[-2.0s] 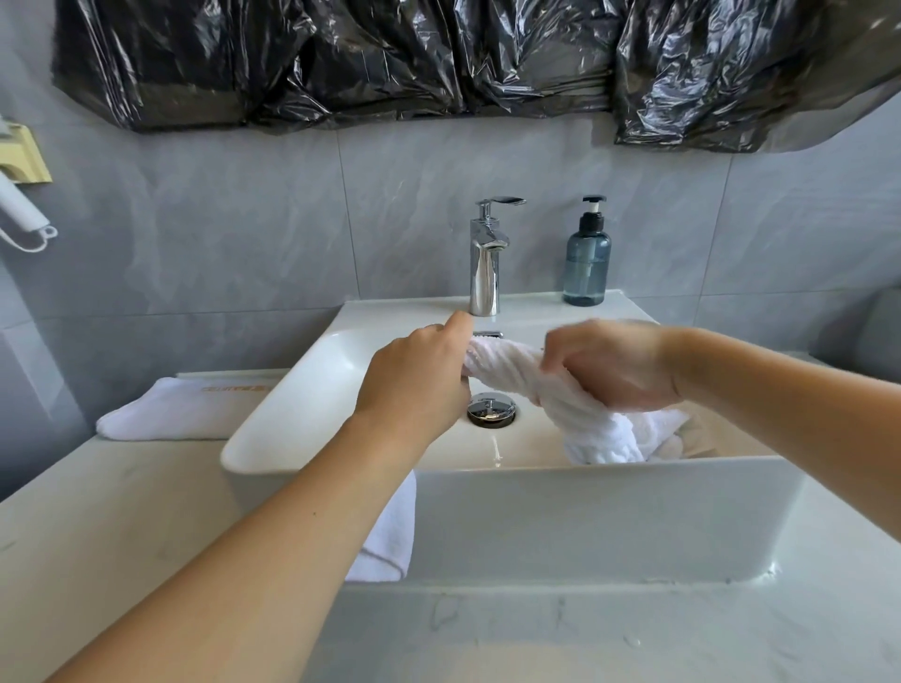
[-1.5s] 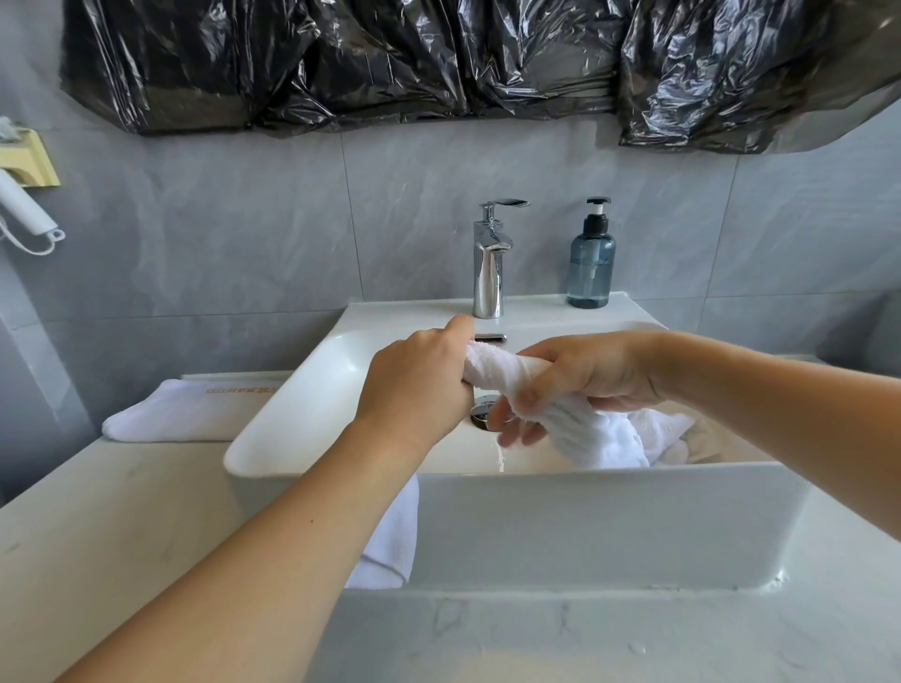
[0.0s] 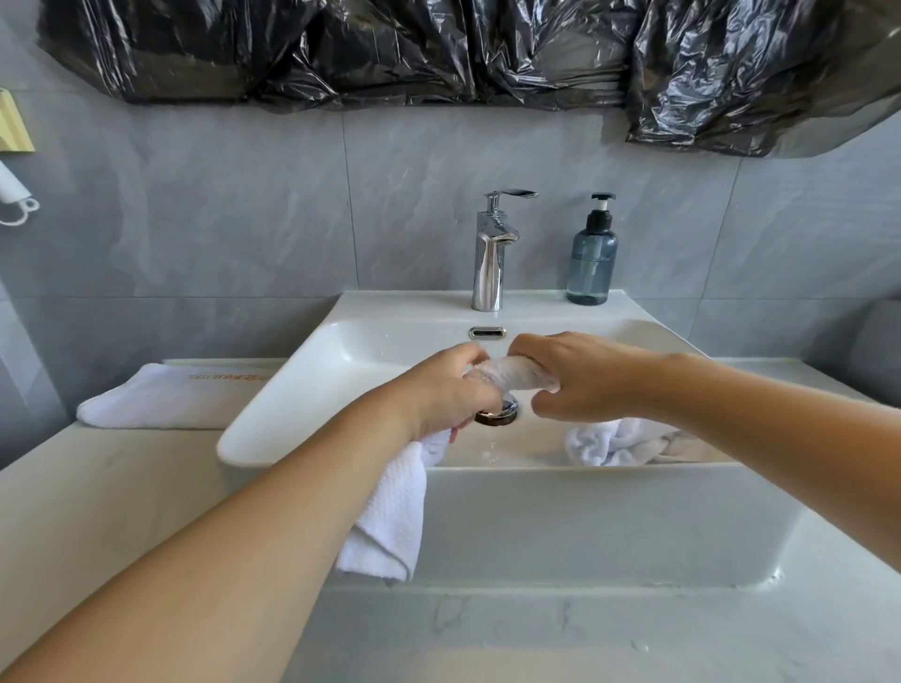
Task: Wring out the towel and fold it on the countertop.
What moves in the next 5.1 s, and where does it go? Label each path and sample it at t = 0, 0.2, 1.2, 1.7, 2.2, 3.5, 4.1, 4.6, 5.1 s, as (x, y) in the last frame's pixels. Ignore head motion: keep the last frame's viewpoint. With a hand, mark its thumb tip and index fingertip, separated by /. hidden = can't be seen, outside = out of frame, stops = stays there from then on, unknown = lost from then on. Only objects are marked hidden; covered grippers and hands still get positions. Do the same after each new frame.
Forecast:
wet white towel: (510, 373) (502, 368) (525, 355) (521, 350) (499, 361) (543, 344) (526, 333) (537, 371) (568, 309)
left hand: (501, 405)/(494, 386) (475, 383)/(505, 359) (471, 351)/(503, 326) (465, 349)/(482, 332) (499, 402)/(474, 403) (503, 340)/(499, 323) (479, 325)/(471, 326) (461, 370)/(454, 373) (497, 308)/(514, 271)
right hand: (530, 393)/(518, 371) (538, 401)/(557, 395) (564, 396)/(555, 404) (528, 414)/(529, 395) (511, 347)/(502, 337) (557, 382)/(570, 366) (569, 401)/(580, 381) (598, 400)/(617, 382) (589, 409)/(553, 345)

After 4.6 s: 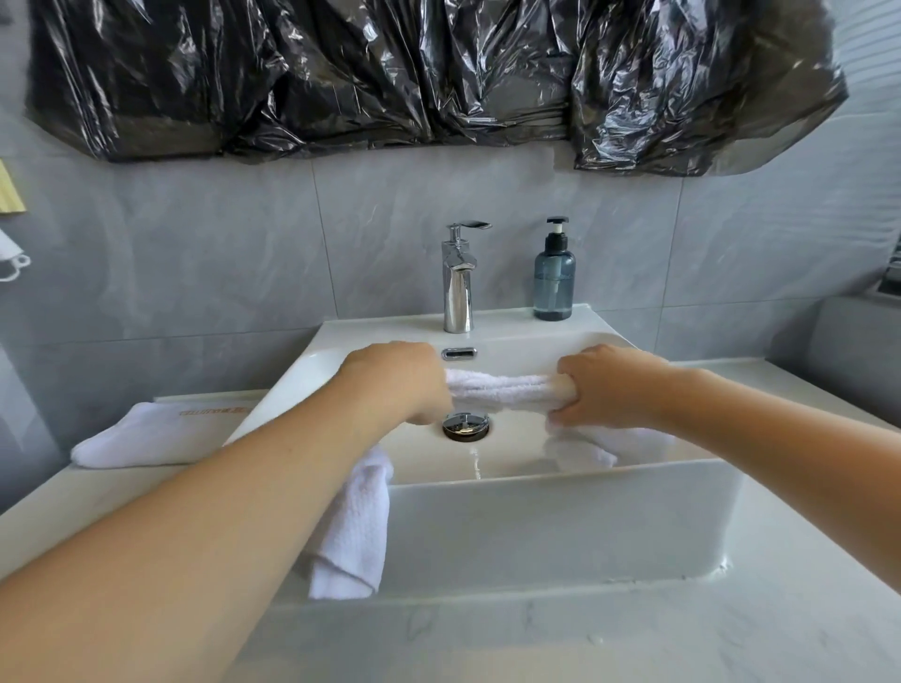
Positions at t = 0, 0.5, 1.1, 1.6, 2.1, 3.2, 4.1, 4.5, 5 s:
wet white towel: (493, 390) (511, 334) (487, 350) (479, 355) (486, 353) (506, 390) (513, 373) (512, 381) (512, 393)
left hand: (422, 394)/(414, 397) (449, 336)/(458, 303) (418, 296)/(455, 290) (438, 292)/(460, 297) (426, 310)/(443, 315) (489, 437)/(491, 418) (445, 379)/(477, 334) (443, 383)/(466, 366) (485, 398)/(482, 399)
right hand: (552, 413)/(569, 395) (532, 423)/(505, 366) (555, 351)/(530, 376) (515, 375)/(473, 390) (526, 373)/(505, 396) (548, 389)/(528, 369) (521, 407)/(532, 409) (529, 415)/(497, 440) (529, 418)/(535, 411)

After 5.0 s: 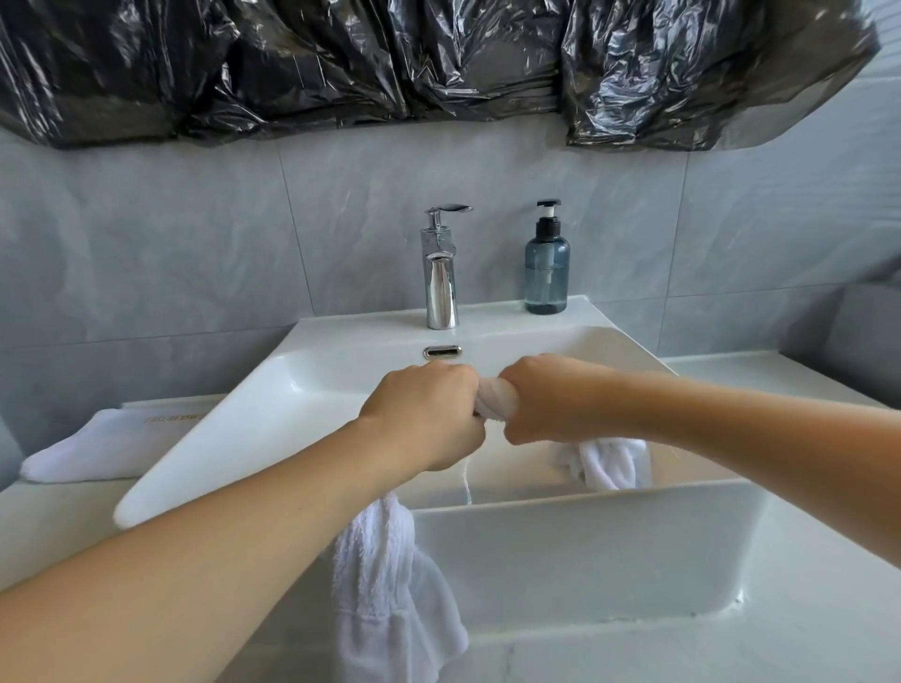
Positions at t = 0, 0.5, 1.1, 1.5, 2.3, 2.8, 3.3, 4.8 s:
wet white towel: (493, 399) (413, 467) (408, 464) (391, 536) (383, 538) (382, 536) (379, 535) (377, 524)
left hand: (462, 405)/(458, 406) (493, 455)/(459, 447) (453, 384)/(441, 383) (462, 376)/(473, 351) (457, 358)/(456, 340) (465, 354)/(467, 342) (439, 351)/(439, 334) (422, 351)/(428, 341)
right hand: (512, 426)/(519, 418) (481, 398)/(487, 375) (514, 399)/(503, 385) (514, 384)/(519, 373) (497, 401)/(507, 385) (516, 409)/(508, 392) (528, 401)/(529, 392) (516, 376)/(487, 393)

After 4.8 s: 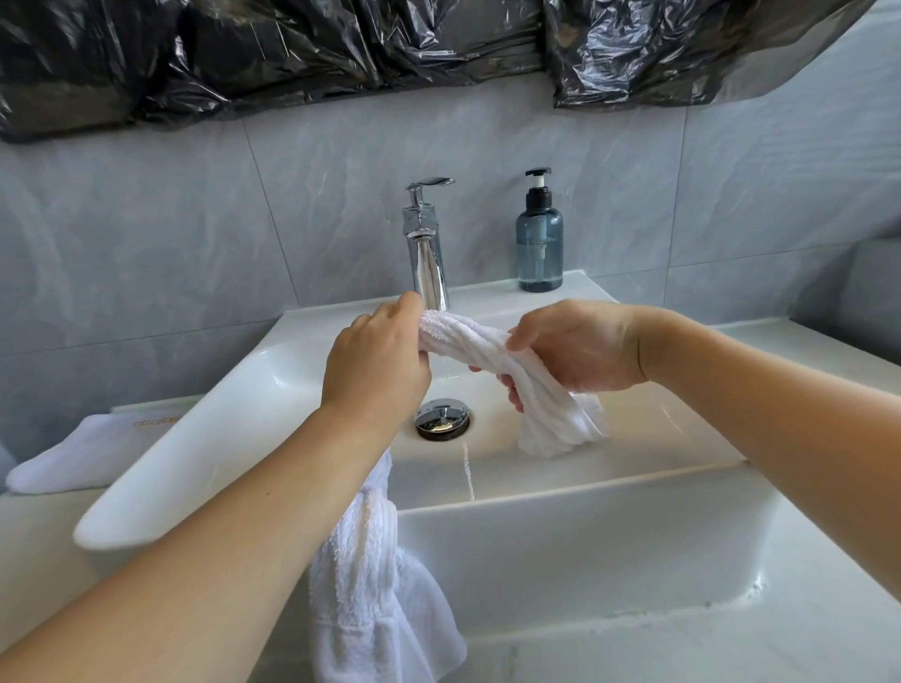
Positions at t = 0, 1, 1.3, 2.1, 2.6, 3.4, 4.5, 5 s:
wet white towel: (366, 524) (364, 521) (363, 513) (364, 516) (399, 489) (436, 478) (221, 491) (208, 494)
left hand: (407, 337)/(412, 326) (429, 347)/(438, 331) (419, 342)/(429, 321) (425, 336)/(432, 318) (457, 365)/(450, 360) (520, 405)/(488, 402) (474, 368)/(483, 354) (420, 345)/(418, 321)
right hand: (507, 358)/(479, 378) (507, 401)/(507, 394) (488, 397)/(474, 399) (489, 382)/(459, 393) (501, 355)/(513, 348) (525, 347)/(513, 325) (532, 392)/(537, 347) (522, 384)/(529, 363)

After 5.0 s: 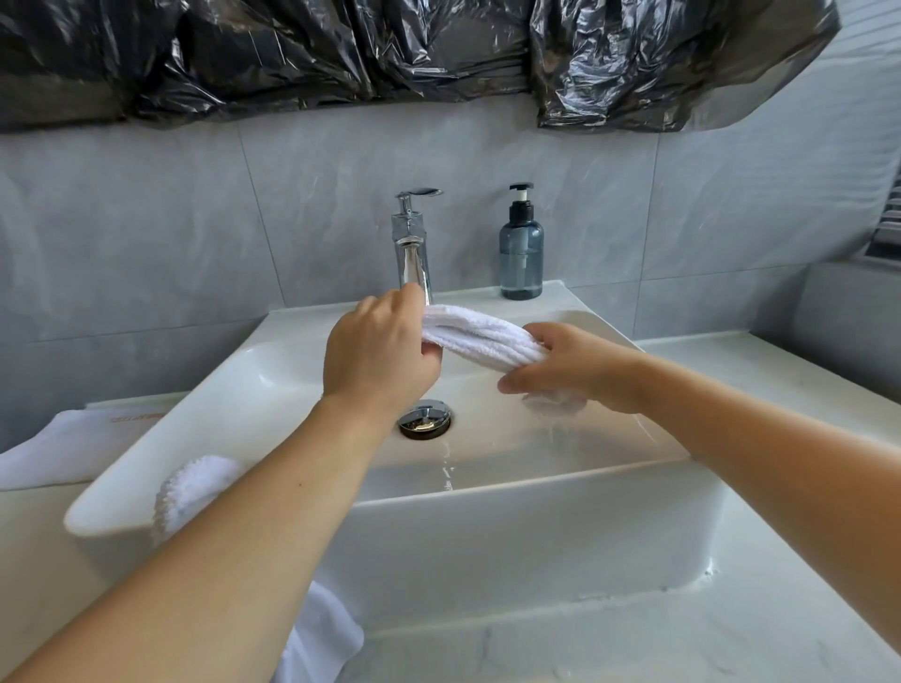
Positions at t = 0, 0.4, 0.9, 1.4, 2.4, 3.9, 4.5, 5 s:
left hand: (406, 347)/(405, 323) (402, 340)/(398, 319) (404, 338)/(399, 320) (399, 343)/(400, 325) (414, 340)/(412, 327) (427, 340)/(422, 327) (424, 339)/(420, 319) (431, 341)/(433, 322)
right hand: (501, 386)/(509, 366) (507, 392)/(517, 379) (518, 395)/(505, 389) (497, 409)/(495, 411) (500, 409)/(497, 409) (500, 387)/(500, 413) (521, 345)/(480, 385) (524, 382)/(506, 399)

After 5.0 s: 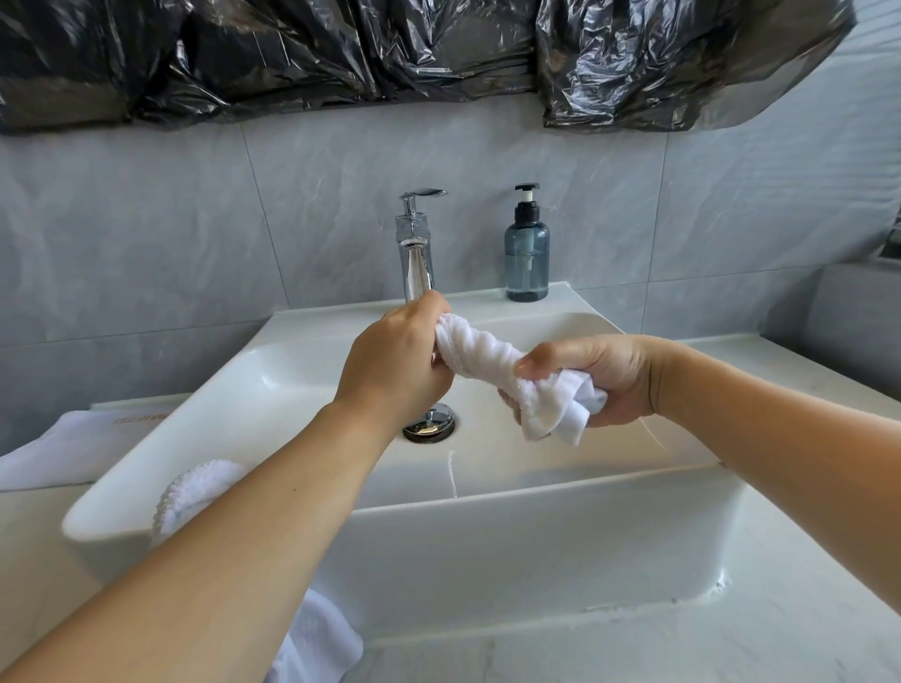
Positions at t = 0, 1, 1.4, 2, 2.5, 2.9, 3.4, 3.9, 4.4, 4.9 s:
wet white towel: (197, 489) (374, 480) (391, 478) (247, 533) (252, 535) (364, 473) (370, 471) (306, 484) (236, 515) (290, 474)
left hand: (435, 344)/(437, 324) (518, 398)/(470, 394) (540, 424)/(493, 425) (449, 322)/(471, 304) (473, 348)/(453, 328) (491, 424)/(464, 383) (498, 434)/(466, 400) (452, 387)/(442, 363) (397, 344)/(408, 324) (441, 273)/(472, 282)
right hand: (529, 387)/(510, 403) (535, 364)/(546, 362) (543, 365)/(547, 349) (528, 406)/(539, 380) (516, 359)/(532, 348) (520, 369)/(533, 339) (522, 367)/(531, 333) (509, 356)/(518, 338) (558, 418)/(549, 387) (502, 412)/(483, 443)

